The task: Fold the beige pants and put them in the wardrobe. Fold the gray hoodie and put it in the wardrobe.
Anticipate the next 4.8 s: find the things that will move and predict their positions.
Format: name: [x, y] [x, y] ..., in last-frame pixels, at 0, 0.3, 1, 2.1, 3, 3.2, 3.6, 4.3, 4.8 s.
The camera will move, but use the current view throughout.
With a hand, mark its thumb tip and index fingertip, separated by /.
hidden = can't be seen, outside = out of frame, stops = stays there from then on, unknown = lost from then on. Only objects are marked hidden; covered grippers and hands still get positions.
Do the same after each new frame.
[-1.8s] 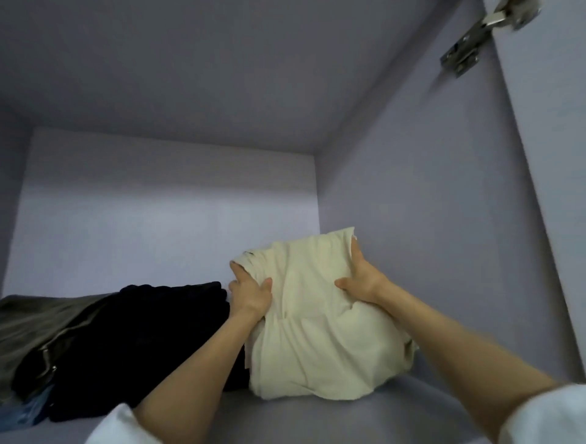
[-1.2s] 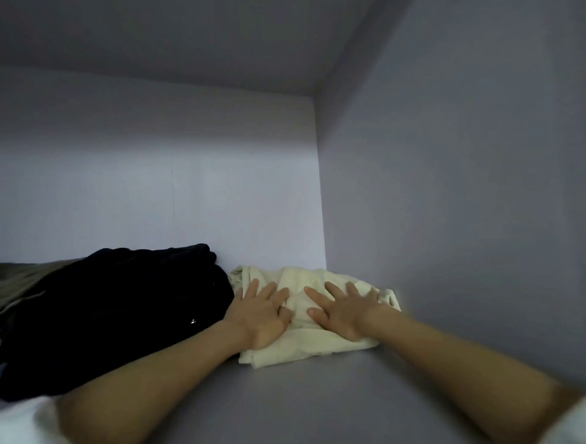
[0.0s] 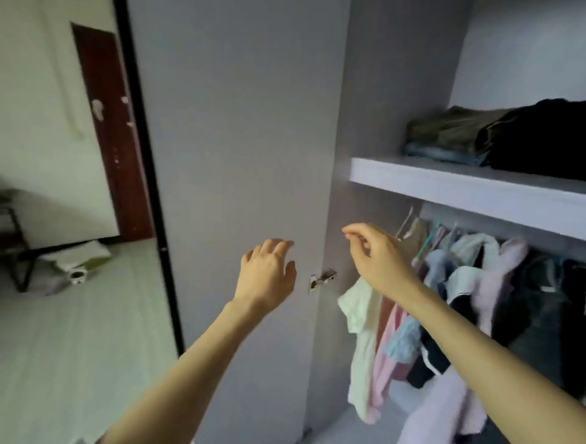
left hand: [292, 258]/[292, 236] [59, 386]/[71, 363] outside unknown
right hand: [354, 239]/[343, 232] [141, 383]/[132, 384] outside unknown

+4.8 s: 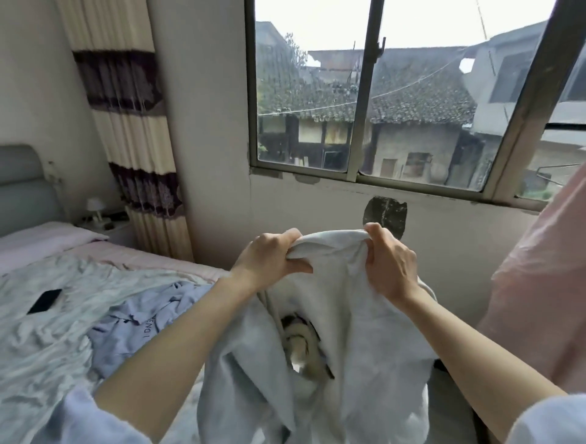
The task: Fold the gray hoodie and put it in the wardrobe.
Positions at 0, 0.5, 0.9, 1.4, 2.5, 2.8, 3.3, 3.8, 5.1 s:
gray hoodie with puppy print: [320, 339] [304, 427] outside [63, 436] outside outside [135, 438] [161, 440] outside
left hand: [313, 266]/[295, 247] [201, 340]/[202, 344] [178, 359]/[136, 323] outside outside outside [12, 435]/[18, 431] outside outside
right hand: [370, 242]/[367, 233] [370, 279]/[364, 262] [392, 291]/[386, 276] [258, 179]/[266, 165] outside outside [82, 423]/[86, 429] [127, 420]/[123, 421] outside

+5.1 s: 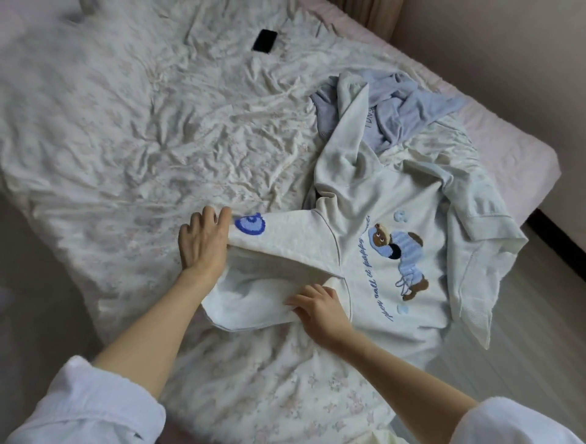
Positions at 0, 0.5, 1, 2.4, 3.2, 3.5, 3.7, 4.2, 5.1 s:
gray hoodie with puppy print: [389, 256] [385, 261] [380, 256] [446, 319] [411, 279] [400, 270] [398, 272] [432, 268] [431, 266]
left hand: [212, 239]/[220, 209] [246, 295]/[257, 260] [359, 368]/[378, 346] [434, 435]/[432, 430] [470, 302]/[452, 289] [467, 296]/[442, 276] [470, 293]/[445, 275] [535, 278]/[513, 272] [412, 407]/[386, 425]
right hand: [291, 304]/[284, 295] [325, 344]/[314, 320] [409, 379]/[415, 361] outside [529, 299]/[521, 283] [478, 260]/[485, 243] [462, 256]/[476, 238] [572, 161]/[565, 164] [460, 322]/[437, 308]

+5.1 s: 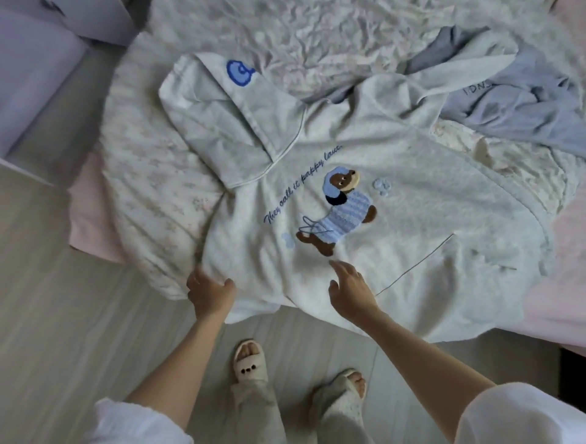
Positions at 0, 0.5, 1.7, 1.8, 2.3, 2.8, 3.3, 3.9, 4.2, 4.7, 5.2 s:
gray hoodie with puppy print: [357, 211] [339, 211] [325, 219] [330, 216] [362, 197] [364, 177] [367, 174] [372, 178] [371, 182] [379, 184] [359, 188]
left hand: [227, 283]/[201, 272] [233, 293]/[232, 286] [233, 245]/[246, 250] [251, 244]/[265, 253] [350, 229]/[345, 222] [362, 164]/[351, 172] [361, 169]/[349, 173] [369, 165]/[367, 169] [406, 170]/[395, 174] [398, 169]/[389, 164] [320, 177]/[308, 180]
right hand: [332, 280]/[330, 257] [271, 312]/[275, 301] [215, 294]/[262, 249] [270, 282]/[281, 259] [362, 226]/[379, 235] [479, 187]/[470, 184] [541, 181]/[540, 179] [546, 185]/[567, 182] [517, 206]/[506, 213] [533, 227]/[556, 234] [365, 244]/[369, 249]

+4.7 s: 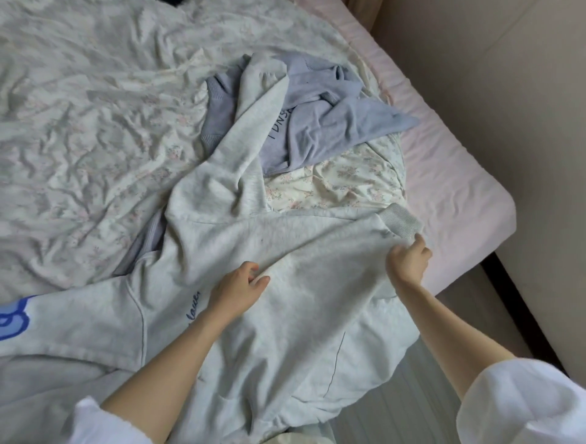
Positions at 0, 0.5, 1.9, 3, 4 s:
gray hoodie with puppy print: [261, 307] [247, 326] [253, 330] [259, 270] [252, 315]
left hand: [267, 275]/[257, 266] [201, 343]/[192, 354] [230, 287]/[234, 258] [240, 143]/[242, 139] [237, 250]/[262, 241]
right hand: [401, 248]/[417, 236] [291, 374]/[298, 367] [281, 273]/[279, 244] [281, 174]/[276, 177] [372, 231]/[379, 218]

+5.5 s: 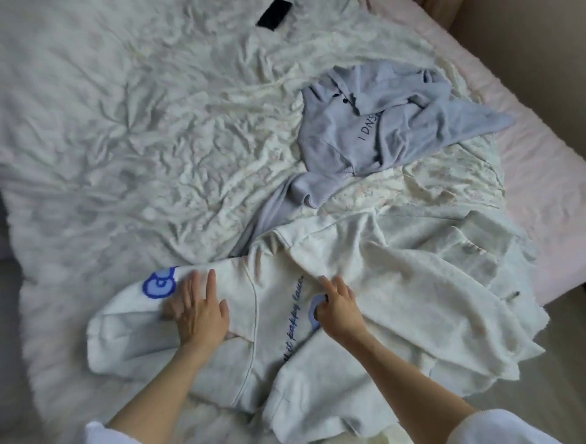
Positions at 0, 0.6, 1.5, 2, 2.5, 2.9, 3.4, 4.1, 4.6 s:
gray hoodie with puppy print: [353, 316] [319, 311] [312, 318] [362, 332] [383, 325] [383, 315] [385, 318] [279, 288] [280, 293]
left hand: [223, 303]/[208, 273] [131, 333]/[123, 330] [82, 320]/[98, 323] [270, 300]/[264, 302] [339, 339]/[336, 305] [341, 354]/[342, 316] [309, 306]/[278, 301] [161, 248]/[148, 246] [190, 304]/[179, 271]
right hand: [325, 301]/[322, 272] [211, 311]/[209, 309] [221, 300]/[211, 294] [275, 266]/[253, 294] [396, 293]/[389, 292] [376, 334]/[360, 301] [376, 325]/[378, 297] [247, 294]/[244, 267] [222, 252]/[228, 246]

